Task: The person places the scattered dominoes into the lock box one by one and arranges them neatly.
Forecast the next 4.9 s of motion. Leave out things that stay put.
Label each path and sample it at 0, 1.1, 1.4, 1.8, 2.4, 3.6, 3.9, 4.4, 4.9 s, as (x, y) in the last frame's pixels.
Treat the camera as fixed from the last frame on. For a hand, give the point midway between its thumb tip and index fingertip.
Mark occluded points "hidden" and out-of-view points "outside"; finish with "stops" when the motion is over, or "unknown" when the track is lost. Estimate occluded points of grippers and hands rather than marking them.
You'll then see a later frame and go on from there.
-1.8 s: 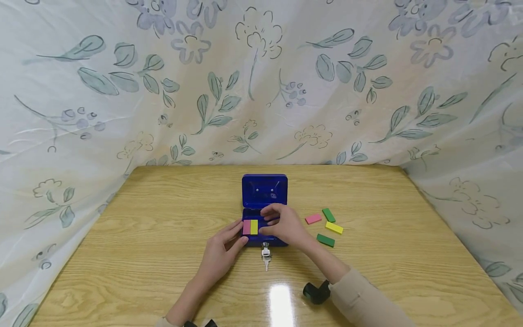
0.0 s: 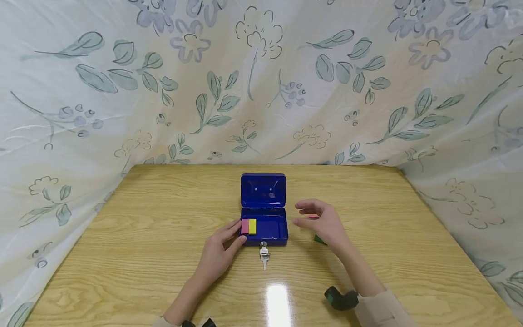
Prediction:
right hand: (297, 214) (330, 233) (331, 236) (329, 239) (325, 244) stops

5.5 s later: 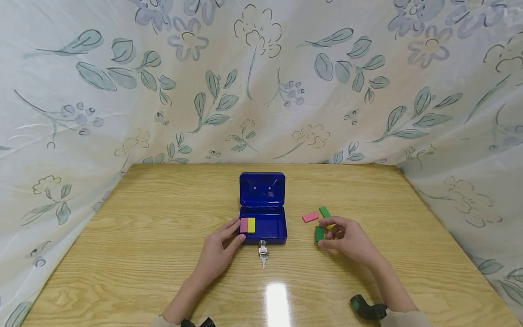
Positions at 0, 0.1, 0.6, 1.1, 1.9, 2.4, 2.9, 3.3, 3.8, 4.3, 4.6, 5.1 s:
green domino: (320, 233) (319, 232) (319, 231) (317, 230) (307, 229) (300, 223) (292, 222) (284, 224) (279, 223) (274, 221) (271, 222) (267, 222)
right hand: (322, 235) (321, 234) (319, 232) (318, 231) (306, 229) (300, 225) (292, 223) (283, 223) (279, 224) (274, 222) (271, 224) (267, 225)

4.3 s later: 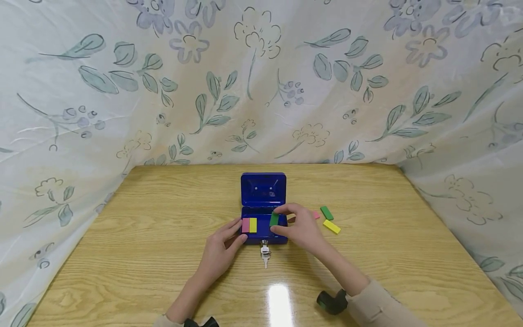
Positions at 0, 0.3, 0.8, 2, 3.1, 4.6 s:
green domino: (275, 220) (272, 221) (267, 221) (259, 224) stops
right hand: (274, 221) (271, 223) (267, 223) (259, 225) stops

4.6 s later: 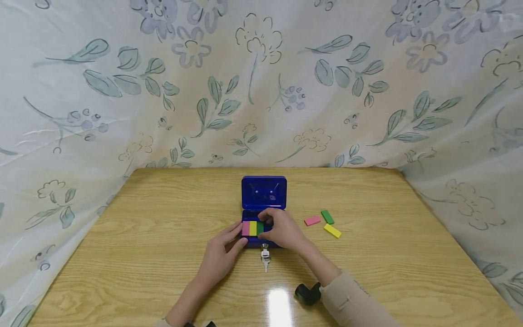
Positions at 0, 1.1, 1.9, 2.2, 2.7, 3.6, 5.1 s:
right hand: (259, 229) (265, 228) (284, 224) (307, 222) (334, 224) (331, 233) (332, 235)

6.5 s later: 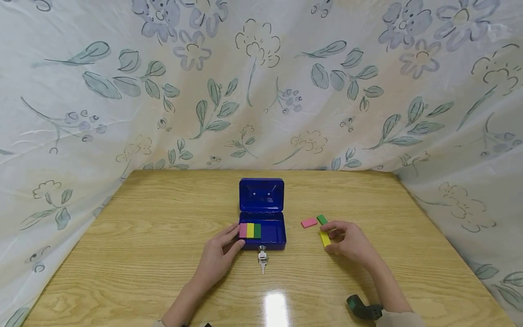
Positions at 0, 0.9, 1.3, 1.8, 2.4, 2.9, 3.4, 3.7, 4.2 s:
yellow domino: (325, 238) (325, 238) (324, 237) (322, 234) (321, 235) (313, 237) (300, 229) (291, 226) (281, 226)
right hand: (325, 241) (324, 240) (323, 238) (322, 236) (320, 236) (313, 238) (299, 230) (290, 227) (278, 227)

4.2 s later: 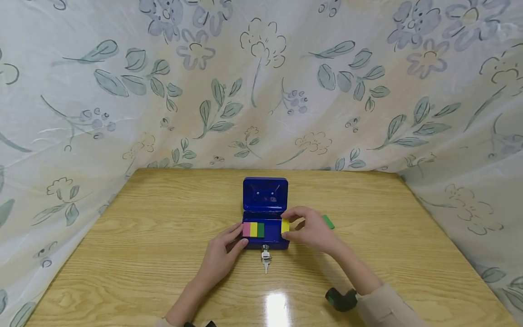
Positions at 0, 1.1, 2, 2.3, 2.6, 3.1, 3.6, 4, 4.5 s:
yellow domino: (285, 227) (278, 228) (279, 226) (274, 228) (271, 229) stops
right hand: (283, 228) (276, 229) (278, 229) (273, 230) stops

